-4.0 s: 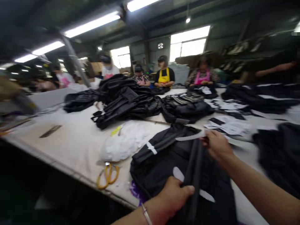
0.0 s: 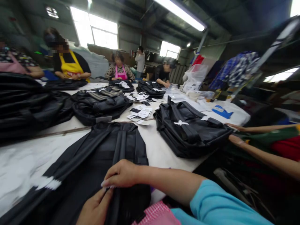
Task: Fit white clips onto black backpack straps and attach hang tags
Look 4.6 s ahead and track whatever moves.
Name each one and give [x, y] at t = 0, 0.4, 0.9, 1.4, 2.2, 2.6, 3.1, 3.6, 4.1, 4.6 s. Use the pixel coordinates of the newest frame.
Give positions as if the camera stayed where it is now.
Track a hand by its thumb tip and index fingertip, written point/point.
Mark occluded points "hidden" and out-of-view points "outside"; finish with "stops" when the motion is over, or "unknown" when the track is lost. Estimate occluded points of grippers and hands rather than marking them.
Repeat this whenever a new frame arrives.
black backpack: [91, 169] [91, 169] [91, 169] [91, 169] [91, 169] [91, 169] [91, 169] [91, 169] [91, 169] [107, 174]
white ribbed strap clip: [106, 184] [117, 183] [118, 183] [120, 183] [118, 179] [116, 181] [117, 180] [120, 178] [149, 159] [149, 159]
right hand: [104, 186]/[104, 186] [115, 184]/[105, 182] [111, 188]/[104, 188] [105, 188]/[107, 190] [110, 179]/[119, 183] [118, 180]/[126, 188] [119, 180]/[128, 184] [122, 178]/[131, 184] [136, 171]/[139, 175] [148, 164]/[147, 163]

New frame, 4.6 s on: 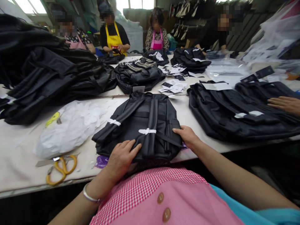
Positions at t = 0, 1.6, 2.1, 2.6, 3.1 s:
black backpack: [140, 127] [161, 133] [158, 131] [156, 129] [153, 121]
left hand: [134, 153]/[141, 145] [149, 129]/[151, 123] [136, 99]/[132, 103] [129, 101]/[129, 99] [128, 98]/[131, 96]
right hand: [173, 130]/[172, 130] [173, 150]/[170, 148] unknown

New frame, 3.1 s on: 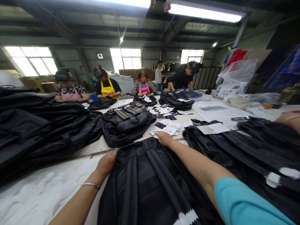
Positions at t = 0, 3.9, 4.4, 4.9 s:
black backpack: [150, 187] [291, 169] [281, 164] [272, 160]
left hand: [114, 156]/[118, 152] [196, 159]/[193, 157] [114, 222]/[119, 217] outside

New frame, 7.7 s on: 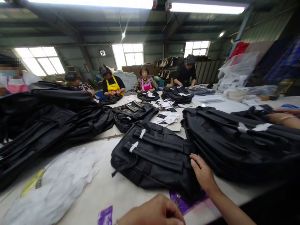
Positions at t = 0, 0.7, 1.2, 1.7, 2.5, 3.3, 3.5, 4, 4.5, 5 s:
black backpack: [155, 156] [152, 171] [157, 190] [146, 173] [152, 167] [153, 169] [153, 167] [153, 165] [154, 171] [153, 170]
left hand: outside/[186, 223] [122, 164]/[121, 165] [112, 201]/[113, 190] outside [145, 222]/[150, 201] [125, 205]/[110, 201] [127, 199]/[125, 199] [130, 196]/[127, 197] [128, 216]/outside outside
right hand: [193, 161]/[190, 157] [208, 184]/[203, 179] [203, 171]/[199, 168] [168, 115]/[169, 114] [194, 204]/[184, 187] [189, 176]/[193, 159] [188, 174]/[194, 164] [190, 175]/[190, 170] [190, 191]/[191, 191] [189, 187]/[196, 194]

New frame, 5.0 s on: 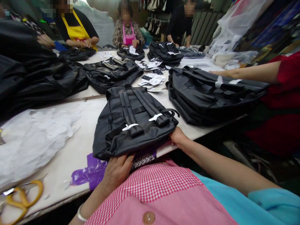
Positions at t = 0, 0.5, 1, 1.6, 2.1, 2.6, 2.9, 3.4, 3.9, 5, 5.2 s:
black backpack: [134, 122] [131, 120] [131, 119] [134, 129] [132, 130] [132, 130] [131, 128] [131, 131] stops
left hand: [130, 163]/[134, 156] [128, 146]/[135, 139] [126, 147]/[133, 139] [107, 179]/[111, 174] [136, 159]/[144, 151] [135, 160]/[144, 154] [126, 166]/[136, 158] [121, 166]/[133, 163] [122, 182]/[130, 170] [117, 175]/[126, 168] [111, 172]/[118, 167]
right hand: [164, 131]/[168, 135] [166, 130]/[167, 135] [156, 143]/[147, 140] [158, 160]/[151, 152] [165, 156]/[161, 153] [169, 157]/[164, 156] [158, 160]/[150, 154] [159, 158]/[151, 155] [165, 155]/[159, 153] [168, 111]/[164, 116] [170, 110]/[166, 114]

